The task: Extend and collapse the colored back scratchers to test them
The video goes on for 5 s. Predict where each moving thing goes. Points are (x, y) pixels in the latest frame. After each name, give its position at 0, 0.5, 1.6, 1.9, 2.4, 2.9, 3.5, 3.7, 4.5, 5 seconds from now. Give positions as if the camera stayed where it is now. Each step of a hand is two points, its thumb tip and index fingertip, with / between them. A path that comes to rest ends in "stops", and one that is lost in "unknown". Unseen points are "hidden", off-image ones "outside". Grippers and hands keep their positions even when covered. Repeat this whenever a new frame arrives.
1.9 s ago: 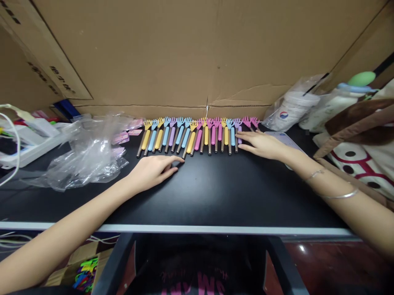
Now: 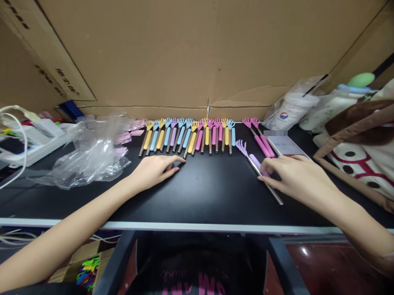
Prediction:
purple claw back scratcher with metal shaft: (257, 170) (243, 177) (198, 172) (193, 169) (202, 169) (199, 163) (196, 153) (196, 152) (199, 158) (200, 159)
purple handle sleeve: (259, 167) (253, 177) (219, 167) (231, 165) (231, 165) (236, 156) (237, 155) (236, 157) (235, 161) (236, 161)
left hand: (177, 168)/(182, 162) (178, 168)/(182, 165) (177, 170)/(175, 168) (172, 165)/(169, 162) (200, 170)/(198, 167) (196, 164)/(196, 161) (193, 155)/(194, 153) (193, 155)/(194, 152) (196, 159)/(197, 156) (197, 160)/(199, 155)
right hand: (258, 175)/(267, 175) (264, 182)/(262, 180) (230, 169)/(230, 171) (245, 166)/(239, 165) (231, 166)/(231, 164) (241, 160)/(232, 157) (237, 159)/(234, 158) (233, 161)/(231, 160) (232, 164)/(230, 162) (232, 164)/(228, 161)

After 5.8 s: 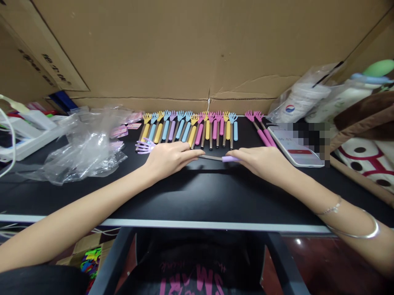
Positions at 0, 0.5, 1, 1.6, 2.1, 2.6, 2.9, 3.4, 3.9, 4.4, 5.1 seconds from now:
left hand: (196, 157)/(201, 152) (197, 152)/(199, 148) (197, 157)/(201, 151) (197, 154)/(200, 150) (196, 152)/(199, 148) (196, 152)/(203, 146) (198, 155)/(204, 149) (198, 157)/(202, 154) (198, 157)/(201, 153) (199, 157)/(203, 153) (194, 157)/(191, 155)
right hand: (234, 159)/(231, 158) (233, 159)/(229, 158) (236, 157)/(232, 156) (237, 156)/(232, 149) (236, 156)/(231, 151) (233, 159)/(227, 156) (233, 162)/(228, 167) (234, 160)/(229, 157) (234, 158)/(228, 156) (230, 164)/(225, 166) (234, 162)/(232, 161)

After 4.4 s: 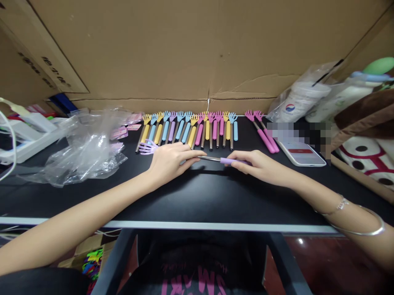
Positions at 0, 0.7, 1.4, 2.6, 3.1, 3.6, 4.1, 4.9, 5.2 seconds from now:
purple handle sleeve: (235, 162) (243, 158) (242, 155) (241, 156) (240, 155) (241, 155) (238, 161) stops
left hand: (199, 158)/(203, 153) (194, 158)/(192, 155) (190, 155)/(189, 151) (194, 159)/(194, 158) (195, 161)/(196, 161) (194, 157)/(193, 153) (195, 160)/(194, 154) (197, 163)/(197, 166) (199, 164)/(199, 173)
right hand: (230, 164)/(226, 167) (235, 163)/(233, 162) (237, 157)/(239, 160) (236, 158)/(239, 159) (236, 158)/(241, 158) (235, 158)/(238, 157) (233, 163)/(236, 169) (236, 160)/(244, 164) (236, 162)/(244, 163)

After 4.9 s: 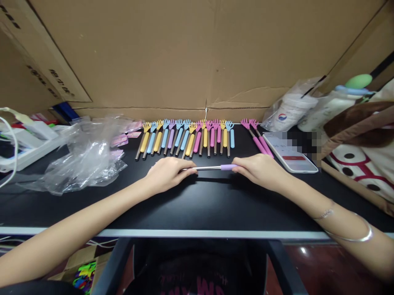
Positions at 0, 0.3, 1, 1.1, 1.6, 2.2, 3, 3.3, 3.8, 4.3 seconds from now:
purple claw back scratcher with metal shaft: (199, 168) (200, 170) (195, 159) (195, 161) (195, 158) (195, 160) (196, 164) (196, 162) (197, 162) (197, 167)
purple handle sleeve: (233, 167) (232, 168) (240, 158) (240, 158) (241, 158) (238, 161) (235, 170) (239, 167) stops
left hand: (195, 170)/(194, 173) (196, 171)/(196, 180) (189, 164)/(194, 158) (186, 163)/(190, 158) (184, 159)/(182, 159) (186, 161)/(185, 158) (187, 162)/(184, 158) (188, 162)/(184, 158) (190, 165)/(189, 161) (191, 170)/(190, 172)
right hand: (232, 167)/(240, 171) (232, 169)/(239, 170) (241, 161)/(246, 162) (241, 160)/(246, 162) (239, 161)/(243, 164) (234, 163)/(239, 169) (237, 172)/(241, 182) (235, 170)/(239, 177) (235, 166)/(238, 166) (236, 169)/(243, 166)

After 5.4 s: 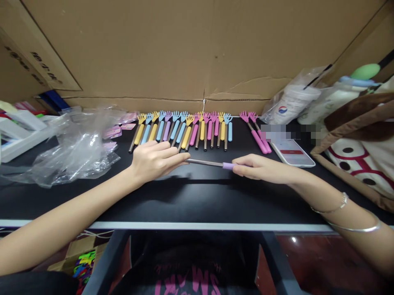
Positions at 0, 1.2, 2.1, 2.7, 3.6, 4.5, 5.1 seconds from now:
purple claw back scratcher with metal shaft: (194, 161) (194, 160) (194, 160) (196, 162) (195, 152) (191, 149) (192, 148)
purple handle sleeve: (231, 166) (234, 159) (234, 162) (235, 161) (242, 153) (235, 153) (238, 152)
left hand: (187, 159)/(186, 156) (190, 163)/(189, 163) (191, 161)/(187, 158) (193, 165)/(192, 165) (185, 154)/(181, 155) (179, 149)/(175, 152) (179, 148)/(176, 148)
right hand: (230, 170)/(243, 177) (228, 163)/(238, 162) (226, 165)/(234, 169) (228, 164)/(236, 160) (235, 155)/(238, 152) (231, 156)/(234, 156) (234, 153)/(238, 157)

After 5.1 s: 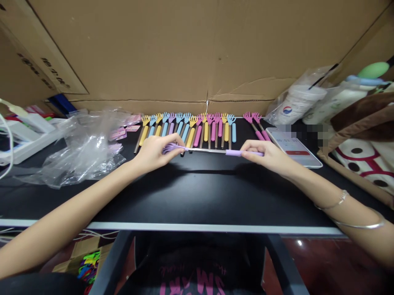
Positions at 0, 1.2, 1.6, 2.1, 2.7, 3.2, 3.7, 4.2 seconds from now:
right hand: (239, 154)/(243, 158) (247, 145)/(247, 149) (243, 153)/(243, 152) (244, 152)/(246, 152) (241, 151)/(245, 156) (239, 152)/(244, 157) (238, 157)/(243, 157) (235, 159)/(237, 157)

